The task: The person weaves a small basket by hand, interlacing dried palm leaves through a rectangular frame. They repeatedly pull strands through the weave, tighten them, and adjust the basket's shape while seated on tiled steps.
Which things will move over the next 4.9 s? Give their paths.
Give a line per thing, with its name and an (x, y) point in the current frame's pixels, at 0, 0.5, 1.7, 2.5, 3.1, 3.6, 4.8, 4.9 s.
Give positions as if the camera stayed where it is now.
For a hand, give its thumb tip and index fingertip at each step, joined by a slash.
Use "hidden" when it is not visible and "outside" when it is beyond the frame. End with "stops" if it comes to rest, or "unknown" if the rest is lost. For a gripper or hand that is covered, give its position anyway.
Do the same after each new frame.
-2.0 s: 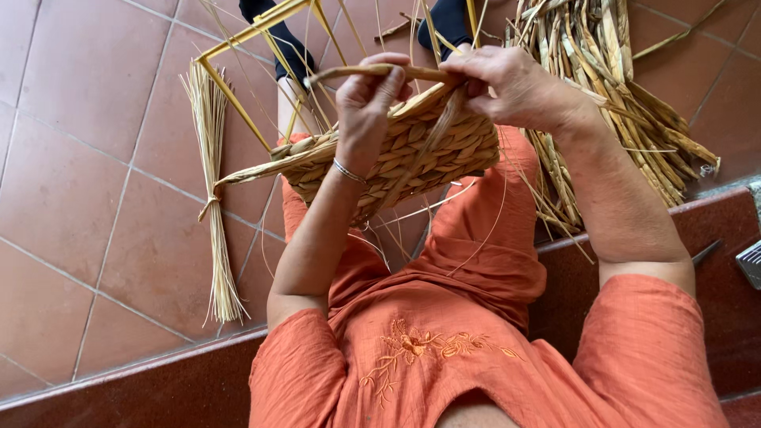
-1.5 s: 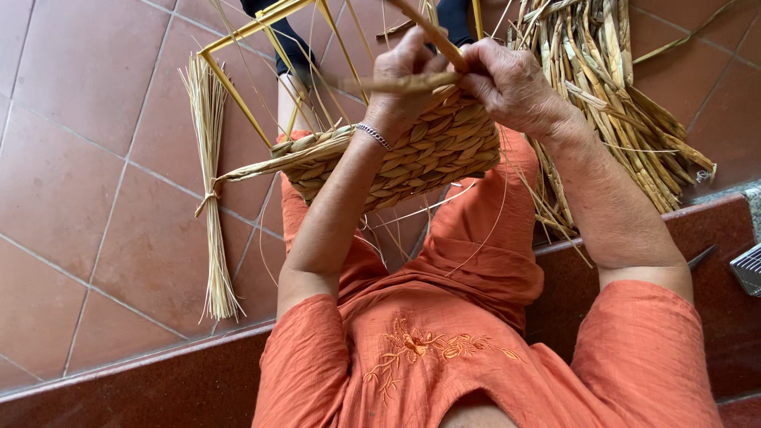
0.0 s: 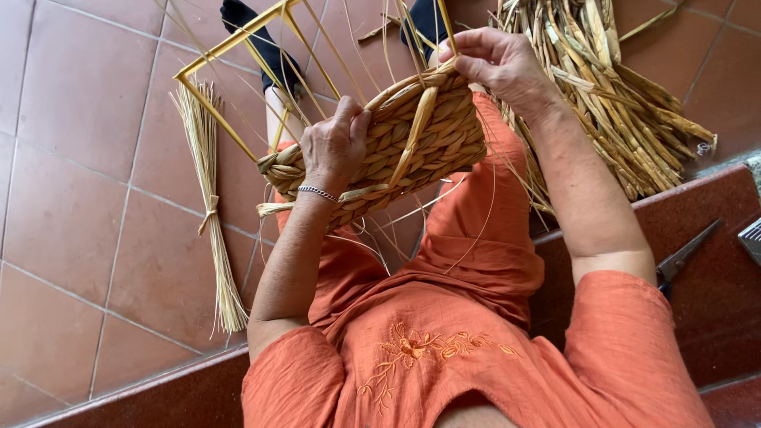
long dried palm leaf strand: (354, 194) (361, 195) (363, 190) (348, 187) (312, 78) (313, 107) (279, 119) (246, 161)
left hand: (368, 109)/(358, 114) (367, 112)/(360, 113) (361, 111)/(350, 113) (394, 160)/(381, 148) (400, 78)/(391, 66) (347, 87)/(378, 102) (282, 156)/(279, 140) (264, 131)/(244, 124)
right hand: (459, 56)/(455, 43) (477, 66)/(476, 66) (436, 69)/(461, 24) (420, 53)/(415, 54) (424, 75)/(418, 66) (412, 63)/(408, 56) (408, 61)/(411, 64) (405, 70)/(408, 75)

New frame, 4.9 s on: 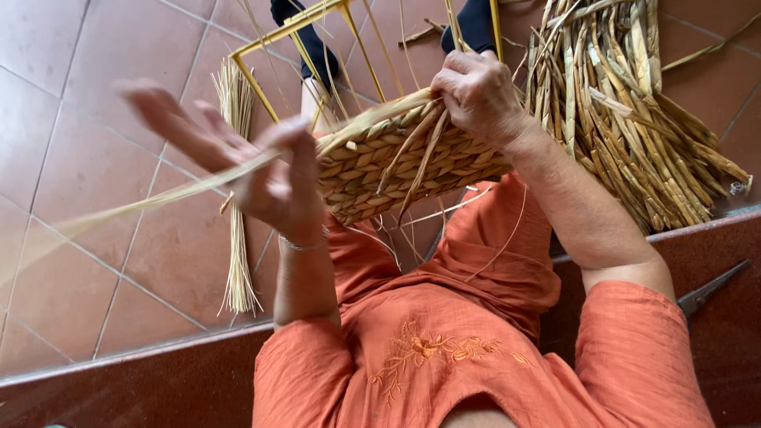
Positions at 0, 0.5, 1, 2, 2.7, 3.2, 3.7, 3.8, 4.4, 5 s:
long dried palm leaf strand: (279, 152) (350, 139) (352, 145) (364, 186) (371, 173) (355, 159) (326, 102) (329, 107) (334, 112) (352, 107)
left hand: (305, 125)/(288, 116) (385, 125)/(375, 123) (407, 157)/(400, 125) (409, 113)/(424, 116) (390, 121)/(375, 126) (376, 138)/(373, 130) (393, 105)/(388, 93) (389, 101)/(383, 90) (355, 101)/(353, 96) (371, 98)/(364, 95)
right hand: (437, 81)/(440, 86) (443, 68)/(445, 71) (437, 72)/(427, 72) (427, 84)/(432, 81) (421, 73)/(426, 71) (417, 82)/(409, 76) (425, 96)/(409, 79) (427, 95)/(408, 68) (421, 94)/(413, 86) (413, 103)/(410, 95)

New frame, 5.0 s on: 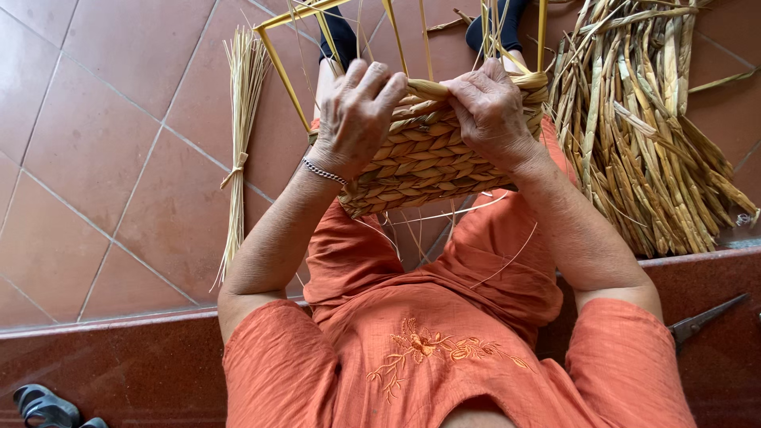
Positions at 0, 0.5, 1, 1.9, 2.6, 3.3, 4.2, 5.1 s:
long dried palm leaf strand: (380, 90) (372, 146) (372, 160) (408, 128) (314, 135) (288, 141) (287, 150) (310, 120)
left hand: (402, 83)/(396, 79) (408, 96)/(411, 103) (418, 102)/(412, 98) (446, 96)/(438, 91) (303, 145)/(301, 137) (283, 143)/(274, 120) (299, 156)/(292, 146) (299, 129)/(289, 127)
right hand: (444, 95)/(443, 85) (442, 100)/(439, 90) (445, 95)/(449, 88) (450, 98)/(446, 90) (409, 114)/(403, 97) (364, 131)/(348, 109) (344, 136)/(332, 124) (387, 129)/(377, 87)

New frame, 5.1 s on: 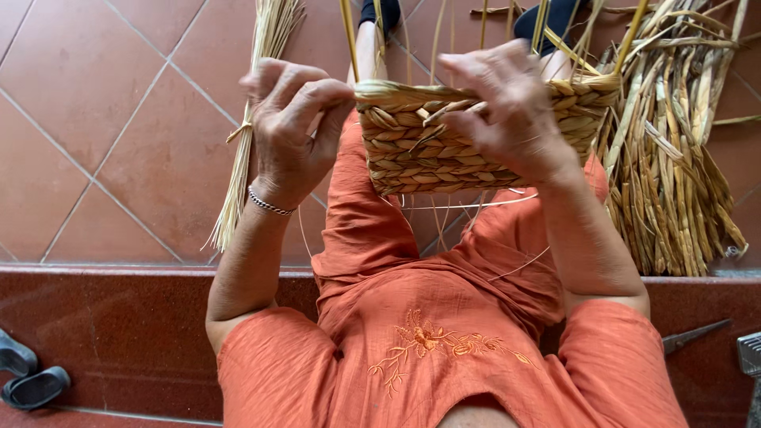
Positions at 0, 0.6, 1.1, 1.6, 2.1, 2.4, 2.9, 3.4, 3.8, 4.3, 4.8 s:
long dried palm leaf strand: (375, 90) (427, 56) (412, 24) (438, 49) (417, 119) (411, 128) (417, 127) (418, 135) (417, 137) (421, 141) (419, 132)
left hand: (363, 97)/(353, 93) (481, 76)/(483, 53) (451, 80)/(475, 89) (462, 84)/(480, 38) (425, 123)/(426, 118) (466, 164)/(444, 120) (450, 82)/(468, 55) (469, 66)/(468, 24) (474, 72)/(454, 64) (453, 112)/(453, 99) (436, 92)/(432, 82)
right hand: (448, 115)/(452, 70) (521, 89)/(516, 79) (515, 77)/(518, 71) (499, 92)/(509, 95) (511, 66)/(512, 72) (506, 66)/(512, 52) (490, 91)/(489, 75) (491, 62)/(489, 61) (486, 83)/(479, 76) (509, 88)/(503, 70) (597, 78)/(585, 78)

